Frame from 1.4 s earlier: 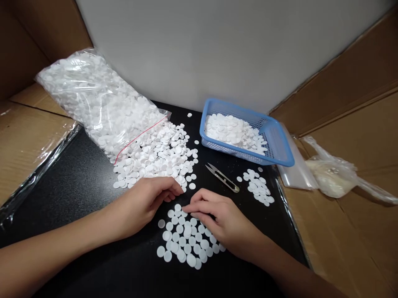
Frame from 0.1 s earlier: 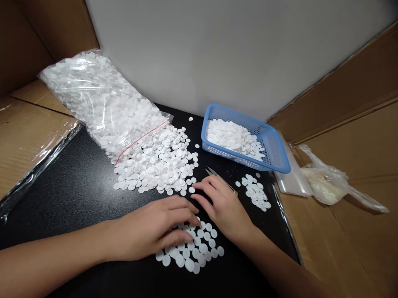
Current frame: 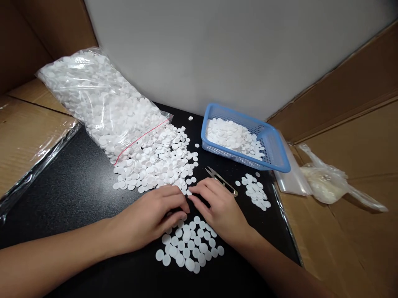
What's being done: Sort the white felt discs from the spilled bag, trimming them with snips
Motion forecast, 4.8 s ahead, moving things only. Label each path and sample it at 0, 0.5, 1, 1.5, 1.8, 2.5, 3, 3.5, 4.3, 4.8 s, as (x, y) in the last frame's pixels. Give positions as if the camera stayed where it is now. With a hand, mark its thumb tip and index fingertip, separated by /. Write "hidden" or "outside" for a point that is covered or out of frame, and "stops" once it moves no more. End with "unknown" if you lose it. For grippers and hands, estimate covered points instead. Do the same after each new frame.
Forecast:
white felt disc: (189, 193) (195, 200) (196, 202) (199, 202) (199, 204) hidden hidden hidden hidden hidden
white felt disc: hidden hidden (196, 195) (196, 195) (196, 195) (195, 196) (190, 212) (190, 212) hidden hidden
white felt disc: hidden hidden hidden hidden hidden hidden hidden hidden (181, 193) (189, 199)
left hand: (184, 214)/(190, 218) (176, 205)/(181, 206) (177, 203)/(184, 205) (176, 203)/(184, 205) (178, 204)/(188, 203) (185, 199)/(181, 202) (168, 198)/(171, 202) (166, 187)/(170, 191) (165, 194)/(169, 193) (175, 192)/(167, 200)
right hand: (193, 195)/(187, 193) (199, 197)/(197, 203) (211, 186)/(204, 191) (203, 201)/(202, 204) (199, 201)/(203, 206) (200, 194)/(197, 200) (194, 182)/(189, 186) (191, 198)/(192, 199) (183, 197)/(185, 197) (191, 195)/(196, 205)

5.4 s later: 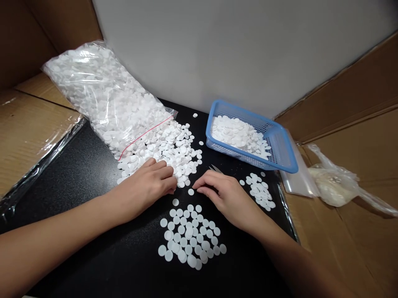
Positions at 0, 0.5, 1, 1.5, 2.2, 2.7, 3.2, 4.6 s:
white felt disc: (191, 192) (189, 201) hidden hidden hidden hidden hidden hidden
left hand: (175, 187)/(170, 193) (170, 190)/(172, 196) (161, 191)/(175, 198) (170, 192)/(178, 197) (173, 187)/(175, 189) (170, 200)/(173, 207) (167, 201)/(169, 208) (167, 192)/(171, 198)
right hand: (198, 188)/(194, 194) (195, 194)/(189, 199) (193, 193)/(189, 199) (189, 195)/(188, 193) (197, 185)/(197, 190) (200, 187)/(213, 196) (191, 191)/(192, 196) (188, 191)/(186, 194)

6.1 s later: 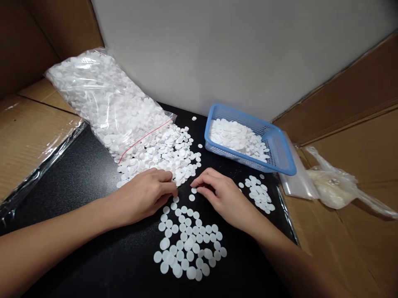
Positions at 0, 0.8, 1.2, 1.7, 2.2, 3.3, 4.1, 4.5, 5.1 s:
metal thread snips: hidden (220, 175) (227, 178) (236, 179) stops
white felt disc: hidden hidden hidden hidden hidden hidden (168, 201) (172, 193) (181, 203)
left hand: (169, 193)/(175, 199) (163, 181)/(170, 185) (159, 172)/(167, 174) (165, 184)/(164, 187) (167, 195)/(164, 205) (167, 187)/(168, 192) (167, 198)/(168, 201) (173, 195)/(170, 196) (187, 207)/(181, 198)
right hand: (199, 185)/(193, 190) (234, 199)/(204, 179) (236, 209)/(206, 185) (179, 189)/(175, 192) (197, 185)/(196, 190) (208, 178)/(202, 181) (205, 186)/(195, 191) (202, 191)/(193, 191) (200, 192)/(195, 195)

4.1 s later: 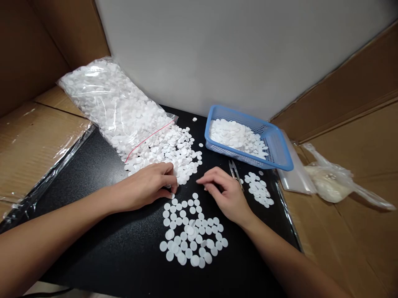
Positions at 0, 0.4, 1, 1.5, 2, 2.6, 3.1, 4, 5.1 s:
metal thread snips: (236, 175) (236, 175) (236, 175) (233, 167) (224, 172) (243, 160) (220, 196) (231, 196) (230, 196)
white felt disc: (172, 195) (176, 188) (184, 195) (183, 190) (182, 193) (178, 186) (202, 188) (219, 190) (219, 192)
left hand: (171, 192)/(172, 196) (177, 189)/(174, 190) (190, 198)/(184, 191) (190, 190)/(183, 188) (186, 193)/(185, 188) (181, 188)/(180, 184) (212, 186)/(207, 185) (232, 195)/(227, 190) (230, 197)/(226, 196)
right hand: (205, 181)/(197, 186) (203, 185)/(195, 186) (201, 186)/(196, 189) (228, 172)/(231, 172) (226, 174)/(226, 170) (244, 167)/(236, 151) (222, 202)/(215, 177) (233, 197)/(225, 176) (233, 199)/(225, 177)

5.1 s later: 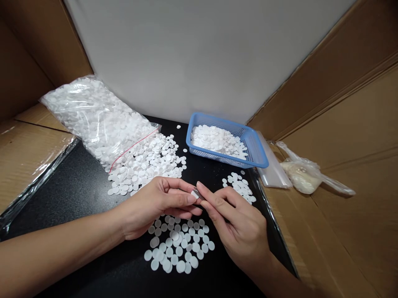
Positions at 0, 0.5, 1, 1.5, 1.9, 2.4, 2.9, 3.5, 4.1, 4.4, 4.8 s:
metal thread snips: (201, 197) (201, 197) (205, 189) (213, 181) (216, 184) (219, 189) stops
white felt disc: (195, 195) (194, 196) (194, 195) (169, 221) hidden hidden hidden hidden hidden hidden hidden
left hand: (203, 198)/(201, 198) (203, 199)/(202, 198) (200, 198)/(199, 197) (168, 219)/(171, 226) (161, 234)/(153, 247) (128, 173)/(137, 171) (161, 188)/(158, 191) (162, 204)/(165, 205) (158, 203)/(161, 204) (161, 198)/(163, 204) (159, 193)/(164, 200)
right hand: (208, 200)/(197, 180) (209, 202)/(197, 183) (215, 197)/(201, 179) (211, 178)/(210, 175) (190, 188)/(186, 191) (164, 192)/(162, 193) (180, 187)/(176, 190) (184, 193)/(187, 197) (187, 191)/(191, 197) (195, 180)/(188, 185) (190, 187)/(179, 192)

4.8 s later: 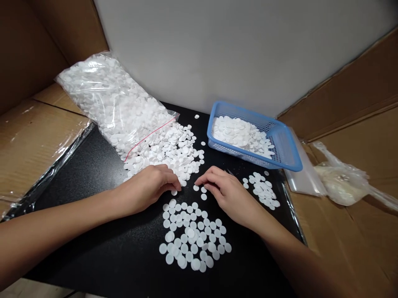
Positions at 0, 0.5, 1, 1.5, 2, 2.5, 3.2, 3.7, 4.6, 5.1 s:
bunch of white felt discs: (193, 236) (193, 236) (178, 231) (184, 227) (182, 222) (180, 213) (191, 190) (241, 120) hidden hidden
white felt disc: (196, 188) (194, 202) hidden hidden hidden hidden hidden hidden hidden hidden
left hand: (175, 185)/(179, 193) (172, 190)/(189, 197) (179, 225)/(191, 201) (164, 239)/(178, 215) (166, 237)/(169, 231) (172, 217)/(170, 230) (164, 202)/(170, 200) (202, 232)/(217, 222) (173, 237)/(191, 231) (175, 232)/(191, 218)
right hand: (207, 181)/(195, 186) (203, 200)/(191, 198) (165, 259)/(175, 202) (187, 277)/(190, 202) (171, 258)/(176, 201) (163, 217)/(171, 202) (177, 178)/(187, 198) (234, 106)/(237, 114) (214, 191)/(198, 174) (203, 198)/(204, 172)

